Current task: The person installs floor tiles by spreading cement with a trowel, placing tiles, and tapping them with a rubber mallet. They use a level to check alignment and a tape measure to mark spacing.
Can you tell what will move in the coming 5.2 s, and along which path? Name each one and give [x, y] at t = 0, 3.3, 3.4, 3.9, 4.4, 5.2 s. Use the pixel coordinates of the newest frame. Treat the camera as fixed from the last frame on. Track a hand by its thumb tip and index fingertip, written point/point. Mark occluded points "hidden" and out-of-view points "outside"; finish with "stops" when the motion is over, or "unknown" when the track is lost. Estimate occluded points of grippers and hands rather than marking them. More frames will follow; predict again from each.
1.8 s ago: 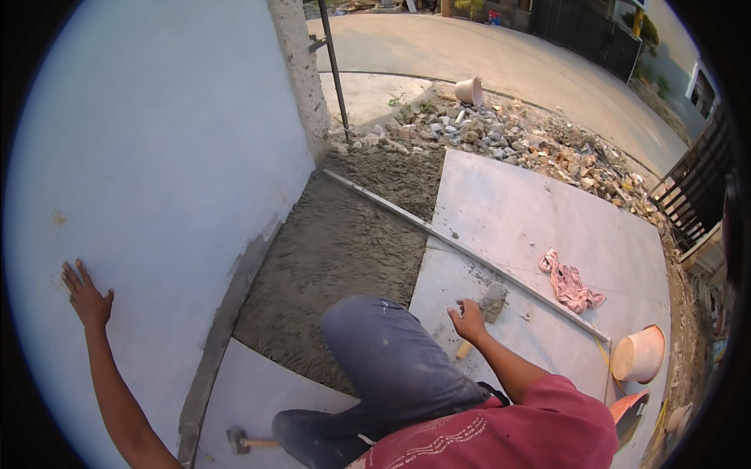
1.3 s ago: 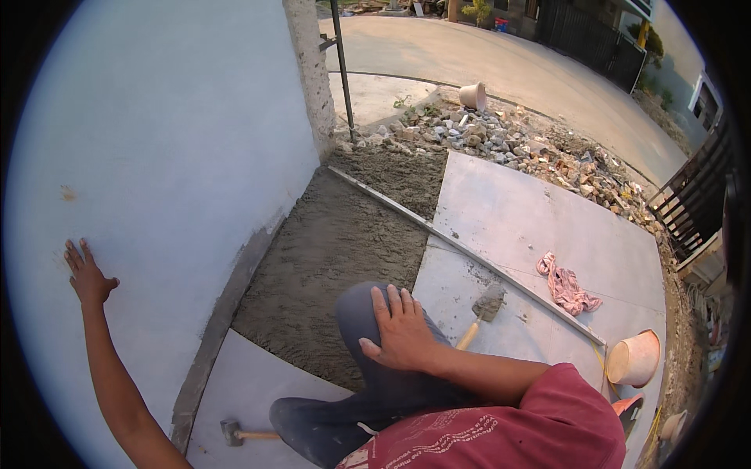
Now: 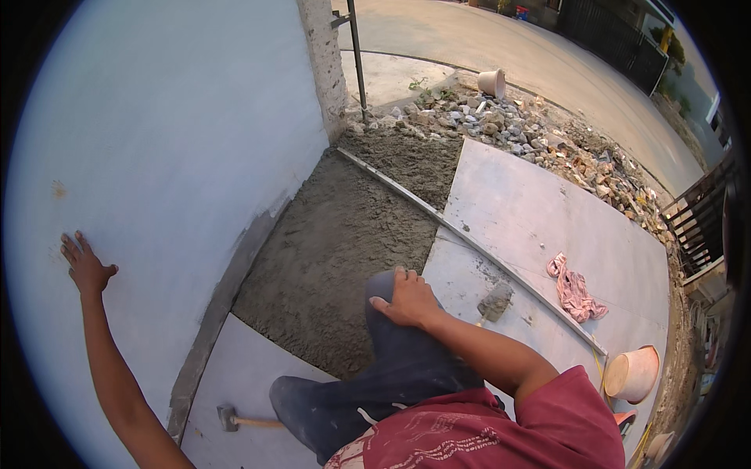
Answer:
left hand: [106, 272]/[74, 231] [155, 220]/[127, 191] [179, 241]/[160, 206] [472, 426]/[452, 388] [469, 459]/[459, 433] outside
right hand: [376, 300]/[404, 268] [401, 324]/[432, 307] [406, 336]/[438, 321] outside outside unknown

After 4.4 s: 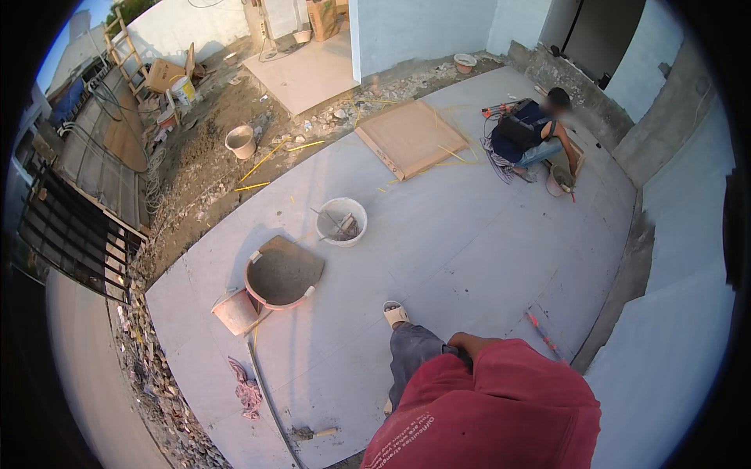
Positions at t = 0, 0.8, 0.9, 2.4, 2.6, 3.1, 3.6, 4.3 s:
left hand: [357, 440]/[356, 443] [310, 309]/[312, 311] [311, 303]/[312, 307] [358, 197]/[346, 210] [353, 194]/[345, 210] [358, 142]/[351, 147] [404, 171]/[397, 174] [396, 150]/[385, 154]
right hand: [441, 351]/[445, 352] [442, 296]/[446, 310] [444, 302]/[450, 313] [461, 157]/[461, 163] [461, 170]/[461, 177] [449, 230]/[447, 235] [447, 289]/[444, 290] [458, 272]/[452, 275]

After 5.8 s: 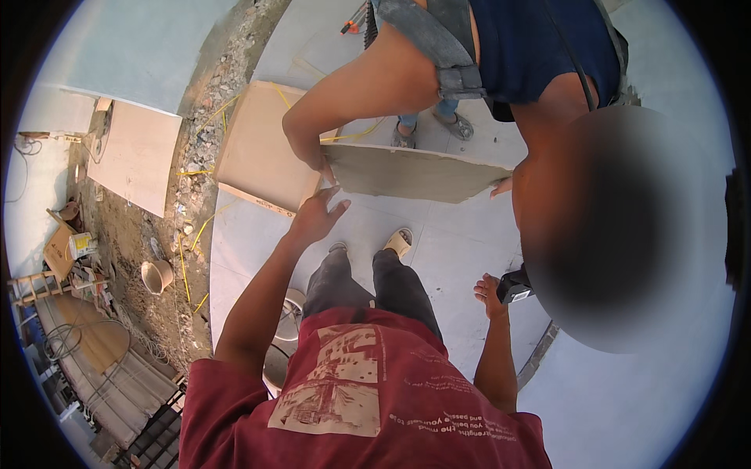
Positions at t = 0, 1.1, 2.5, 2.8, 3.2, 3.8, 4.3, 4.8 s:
large gray floor tile with mortar-coated back: [413, 174] [341, 178] [404, 194] [390, 204] [332, 209] [232, 190] [228, 190] [233, 186]
left hand: [343, 205]/[331, 191] [374, 215]/[372, 202] [325, 207]/[308, 210] [332, 217]/[312, 226] [298, 245]/[278, 261] [224, 276]/[225, 294] [221, 279]/[226, 296] [233, 281]/[245, 296]
right hand: [485, 278]/[480, 280] [510, 210]/[515, 208] [499, 223]/[513, 230] [497, 232]/[507, 248] [484, 241]/[497, 258] [355, 164]/[378, 170] [338, 158]/[359, 161] [364, 169]/[375, 161]

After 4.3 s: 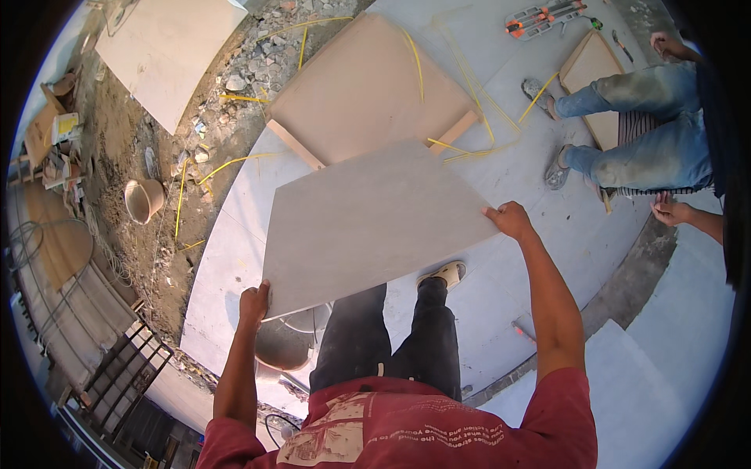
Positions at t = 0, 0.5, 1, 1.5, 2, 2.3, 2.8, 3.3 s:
large gray floor tile with mortar-coated back: [371, 225] [391, 237] [381, 227] [380, 225] [416, 291] [429, 323] [413, 422] [397, 440]
left hand: [265, 281]/[265, 299] [294, 301]/[300, 315] [267, 283]/[268, 297] [269, 277]/[249, 291] [295, 240]/[280, 230] [373, 224]/[391, 208] [479, 408]/[491, 404] [448, 442]/[456, 435]
right hand: [484, 210]/[500, 223] [510, 245]/[521, 240] [479, 216]/[487, 221] [465, 224]/[473, 233] [459, 333]/[454, 340] [419, 380]/[407, 383] [357, 426]/[342, 423] [334, 439]/[319, 435]

